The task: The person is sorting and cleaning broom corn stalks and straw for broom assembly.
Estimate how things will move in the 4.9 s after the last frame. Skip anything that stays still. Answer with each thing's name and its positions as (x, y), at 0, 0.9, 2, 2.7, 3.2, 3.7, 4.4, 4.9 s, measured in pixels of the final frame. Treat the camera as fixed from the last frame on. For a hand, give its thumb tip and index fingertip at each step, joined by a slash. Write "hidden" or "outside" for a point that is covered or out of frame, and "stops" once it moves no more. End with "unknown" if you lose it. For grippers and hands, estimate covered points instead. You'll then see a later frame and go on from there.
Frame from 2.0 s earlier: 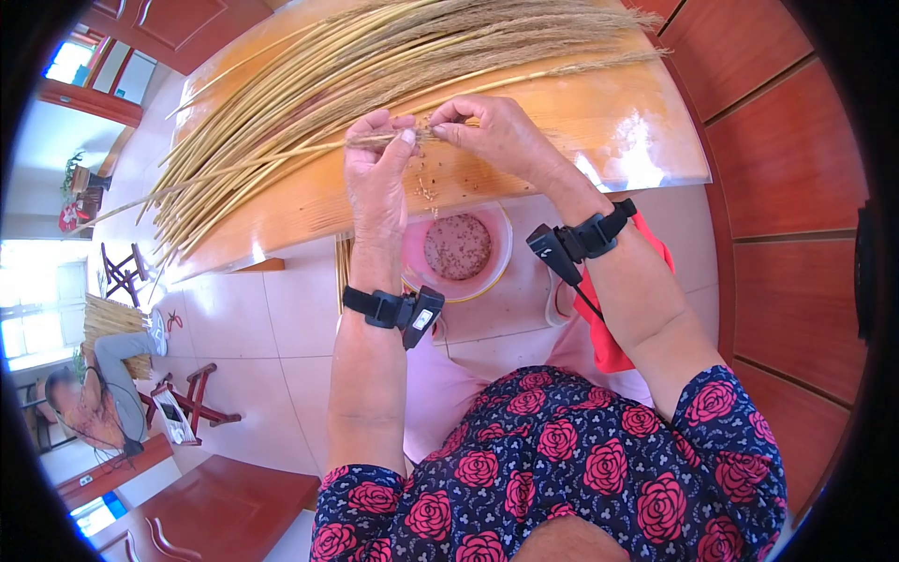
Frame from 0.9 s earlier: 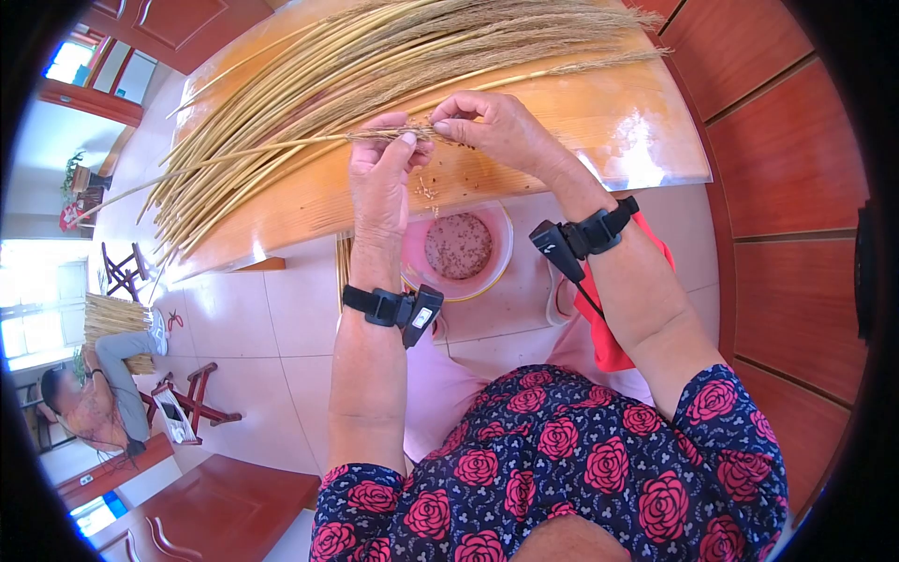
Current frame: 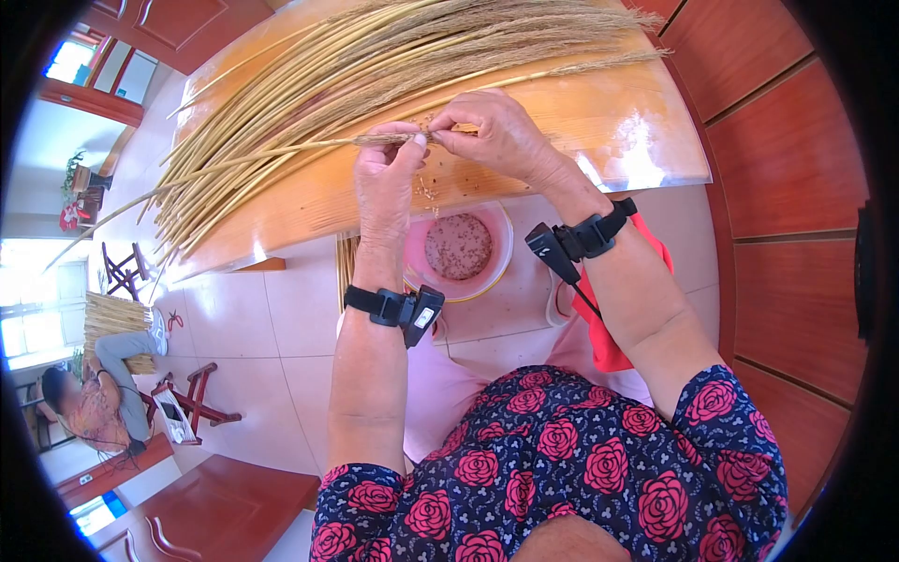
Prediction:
left hand: (422, 139)/(414, 127) (398, 131)/(391, 123) (431, 136)/(423, 126) (423, 136)/(416, 127) (390, 133)/(383, 126) (410, 134)/(400, 118) (415, 141)/(404, 123) (415, 139)/(406, 128)
right hand: (441, 136)/(444, 128) (454, 127)/(450, 119) (451, 128)/(450, 124) (453, 123)/(453, 118) (467, 115)/(466, 110) (438, 126)/(440, 118) (438, 136)/(433, 127) (443, 121)/(439, 116)

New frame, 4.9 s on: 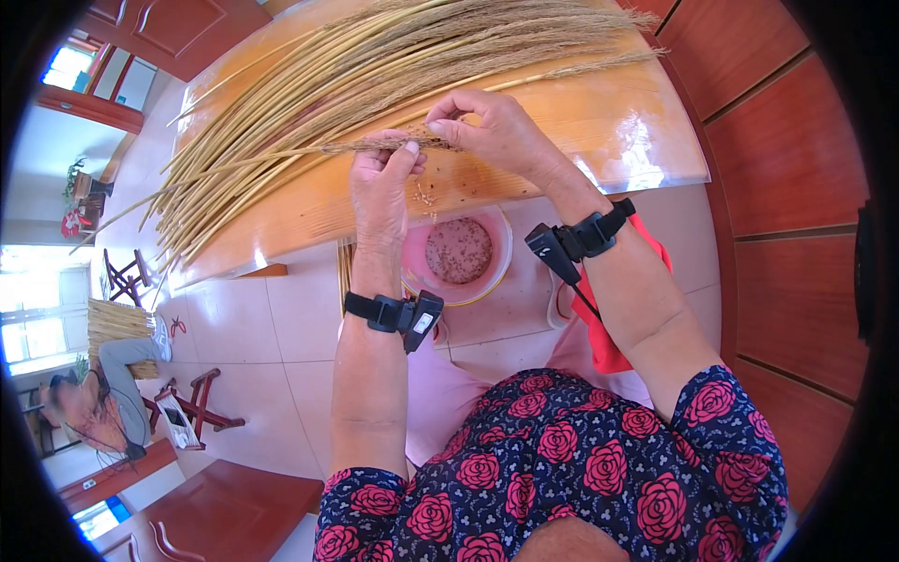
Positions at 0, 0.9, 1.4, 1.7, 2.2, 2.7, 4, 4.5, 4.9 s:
broom corn stalk with seed head: (317, 149) (318, 152) (319, 159) (317, 160) (321, 160) (323, 160) (343, 150) (386, 511) (444, 23)
left hand: (412, 146)/(403, 134) (419, 149)/(411, 136) (414, 145)/(406, 135) (415, 144)/(403, 133) (418, 147)/(406, 132) (426, 147)/(416, 136) (420, 149)/(419, 135) (412, 143)/(412, 127) (389, 144)/(394, 129)
right hand: (439, 127)/(435, 122) (441, 126)/(441, 120) (437, 140)/(439, 130) (436, 136)/(440, 126) (437, 139)/(438, 131) (445, 144)/(442, 136) (427, 138)/(421, 121) (428, 183)/(419, 156) (488, 82)/(481, 80)

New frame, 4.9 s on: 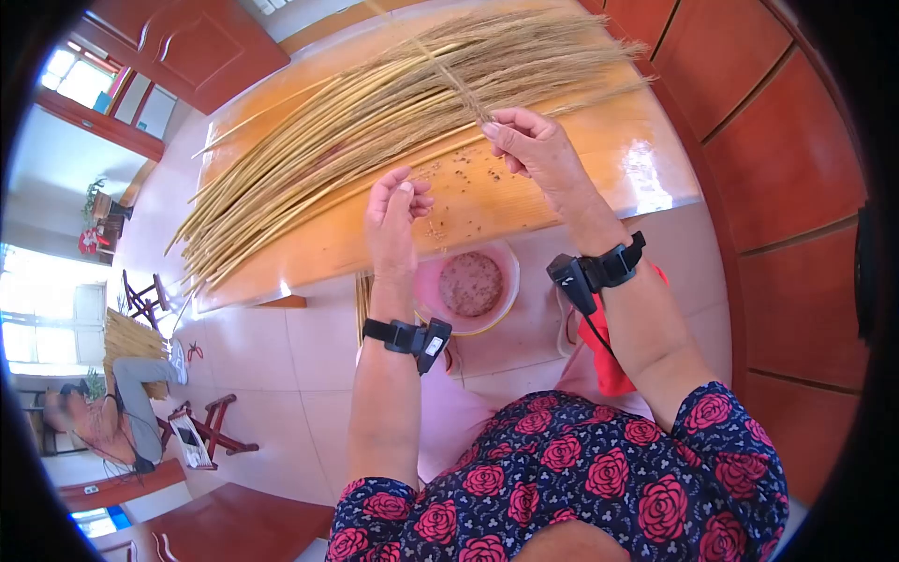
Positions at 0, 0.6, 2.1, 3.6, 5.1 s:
broom corn stalk with seed head: (447, 76) (330, 183) (343, 196) (335, 199) (341, 184)
left hand: (403, 185)/(408, 172) (386, 181)/(393, 173) (419, 189)/(407, 167) (388, 177)/(386, 174) (404, 178)/(401, 177)
right hand: (487, 129)/(482, 127) (469, 192)/(457, 169) (468, 181)/(460, 173) (475, 161)/(480, 159) (441, 196)/(442, 189)

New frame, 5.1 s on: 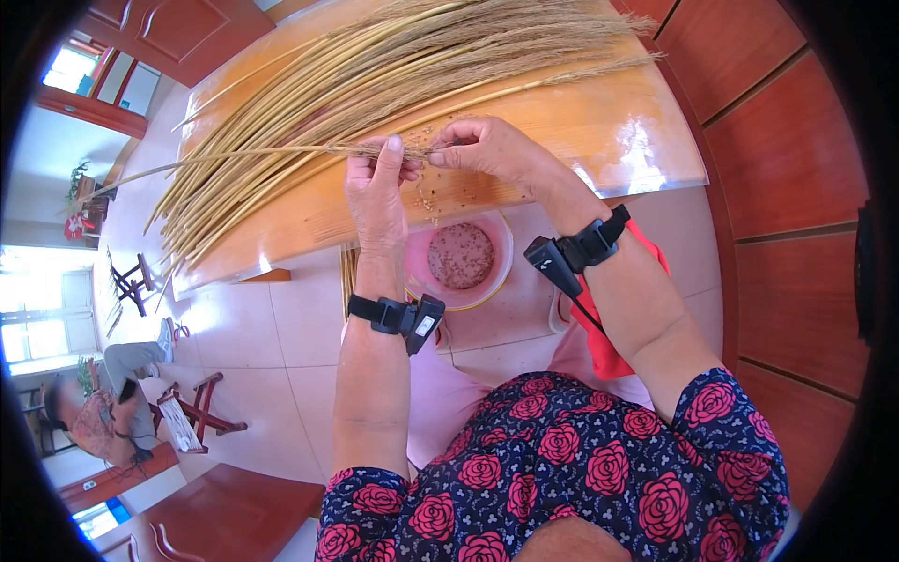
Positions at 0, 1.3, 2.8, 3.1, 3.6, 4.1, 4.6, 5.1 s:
broom corn stalk with seed head: (323, 149) (326, 145) (324, 148) (336, 139) (323, 131) (323, 130) (326, 137) (327, 138)
left hand: (393, 141)/(390, 140) (409, 147)/(399, 140) (397, 144)/(392, 143) (420, 149)/(410, 142) (394, 141)/(393, 136) (383, 146)/(381, 143) (388, 150)/(386, 146) (398, 149)/(393, 142)
right hand: (433, 162)/(434, 155) (442, 154)/(444, 156) (450, 159)/(438, 140) (444, 160)/(443, 160) (445, 147)/(444, 148) (457, 149)/(457, 146) (462, 147)/(458, 141) (451, 149)/(449, 153)

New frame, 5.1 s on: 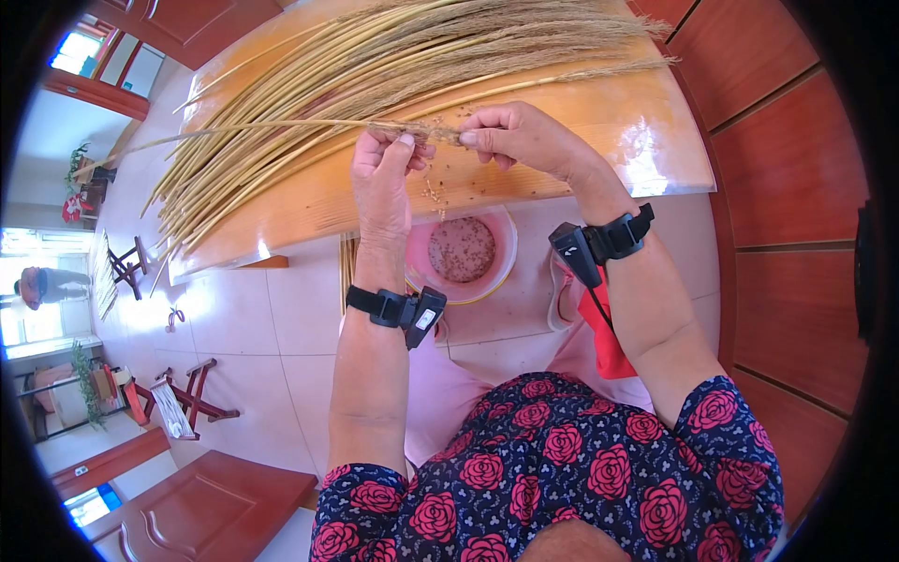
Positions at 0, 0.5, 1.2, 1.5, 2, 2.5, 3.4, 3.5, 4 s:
broom corn stalk with seed head: (334, 122) (334, 123) (331, 136) (338, 133) (334, 137) (333, 135) (301, 148) (308, 145) (323, 143)
left hand: (408, 137)/(403, 130) (409, 138)/(403, 121) (403, 133)/(401, 127) (413, 128)/(412, 131) (416, 129)/(413, 130) (414, 129)/(410, 125) (361, 128)/(360, 130) (366, 126)/(366, 126) (381, 126)/(380, 122)
right hand: (464, 140)/(461, 144) (465, 138)/(462, 141) (478, 126)/(480, 132) (453, 123)/(456, 117) (439, 135)/(440, 123) (445, 124)/(443, 119) (446, 171)/(443, 160) (442, 151)/(435, 142) (445, 126)/(435, 128)

